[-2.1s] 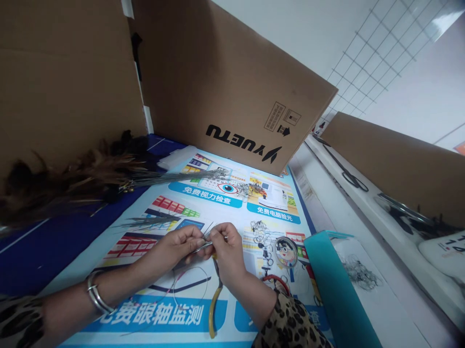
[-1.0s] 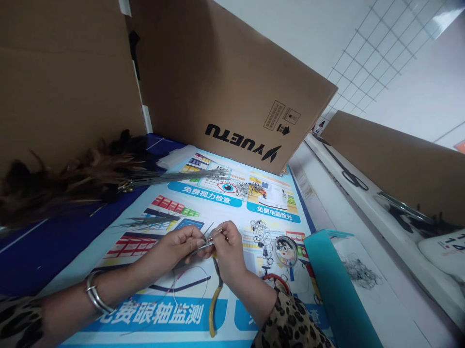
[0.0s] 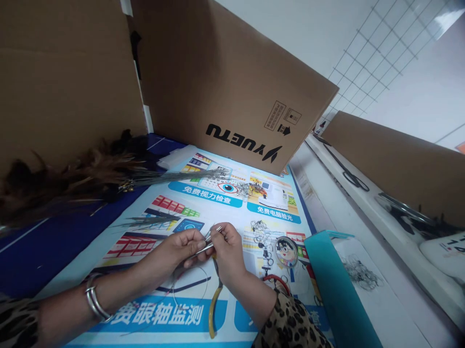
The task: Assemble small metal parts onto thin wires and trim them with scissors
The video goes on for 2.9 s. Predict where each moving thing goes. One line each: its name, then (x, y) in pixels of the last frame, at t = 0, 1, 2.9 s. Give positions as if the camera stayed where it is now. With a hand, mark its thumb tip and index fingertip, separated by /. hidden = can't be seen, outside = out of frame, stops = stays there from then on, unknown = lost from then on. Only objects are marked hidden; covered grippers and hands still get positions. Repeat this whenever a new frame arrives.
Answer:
thin looped wire: (207, 240) (207, 242) (195, 256)
right hand: (212, 228)/(212, 233) (211, 231)/(211, 236) (198, 247)/(197, 251)

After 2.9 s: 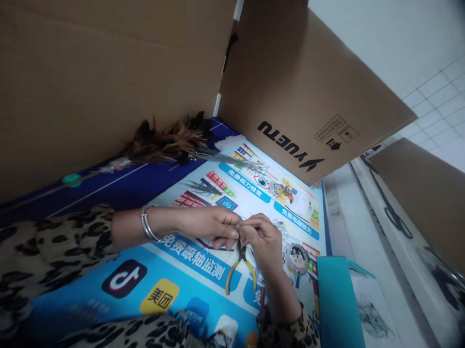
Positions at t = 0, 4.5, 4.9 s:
thin looped wire: (239, 230) (225, 184) (230, 186)
right hand: (243, 224)/(240, 227) (227, 189)/(228, 187) (233, 192)/(233, 190)

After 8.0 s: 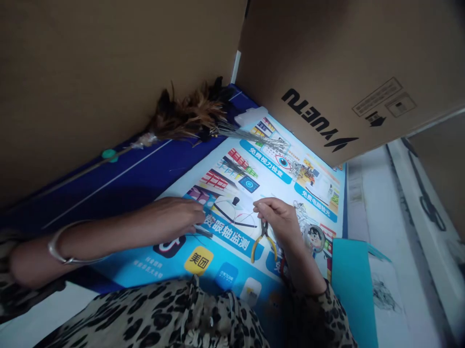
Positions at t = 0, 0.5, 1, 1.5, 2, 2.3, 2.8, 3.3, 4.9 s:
thin looped wire: (254, 205) (247, 217) (236, 224) (244, 212) (258, 201) (250, 197) (248, 201) (259, 203) (239, 221)
right hand: (259, 204)/(254, 205) (253, 216)/(248, 218) (243, 224)/(236, 225) (248, 213)/(242, 208) (265, 202)/(260, 200) (256, 201)/(253, 198) (251, 203)/(247, 207) (264, 197)/(261, 199) (240, 205)/(233, 208)

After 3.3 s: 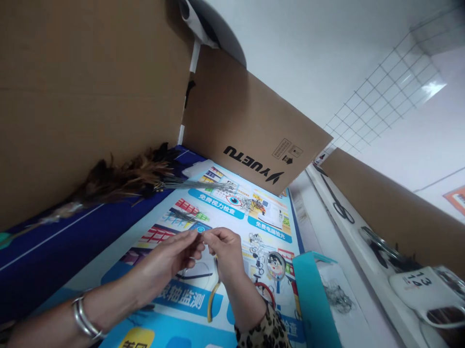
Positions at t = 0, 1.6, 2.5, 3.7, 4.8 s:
thin looped wire: (201, 240) (185, 269) (187, 270) (187, 266) (186, 265)
right hand: (204, 233)/(203, 236) (186, 251)/(178, 257) (185, 252)/(178, 259) (193, 248)/(186, 255) (190, 248)/(184, 255)

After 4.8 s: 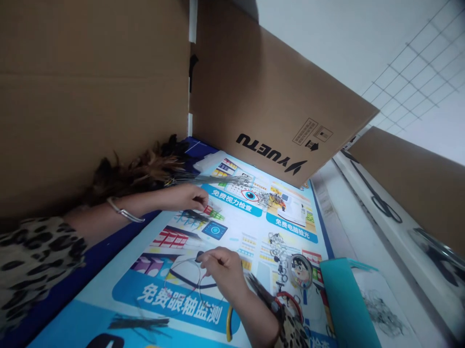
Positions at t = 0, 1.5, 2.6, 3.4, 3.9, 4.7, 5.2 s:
thin looped wire: (200, 277) (200, 276) (200, 276) (218, 241) (207, 236) (208, 207) (229, 215)
left hand: (206, 211)/(204, 209) (202, 214)/(207, 217) (202, 212)/(206, 201) (203, 215)/(206, 218) (205, 220)/(209, 218) (206, 222)/(206, 225) (199, 220)/(205, 214)
right hand: (204, 257)/(198, 265) (204, 256)/(199, 265) (205, 258)/(197, 263) (227, 244)/(216, 244) (214, 240)/(204, 242) (210, 205)/(206, 208) (250, 206)/(247, 208)

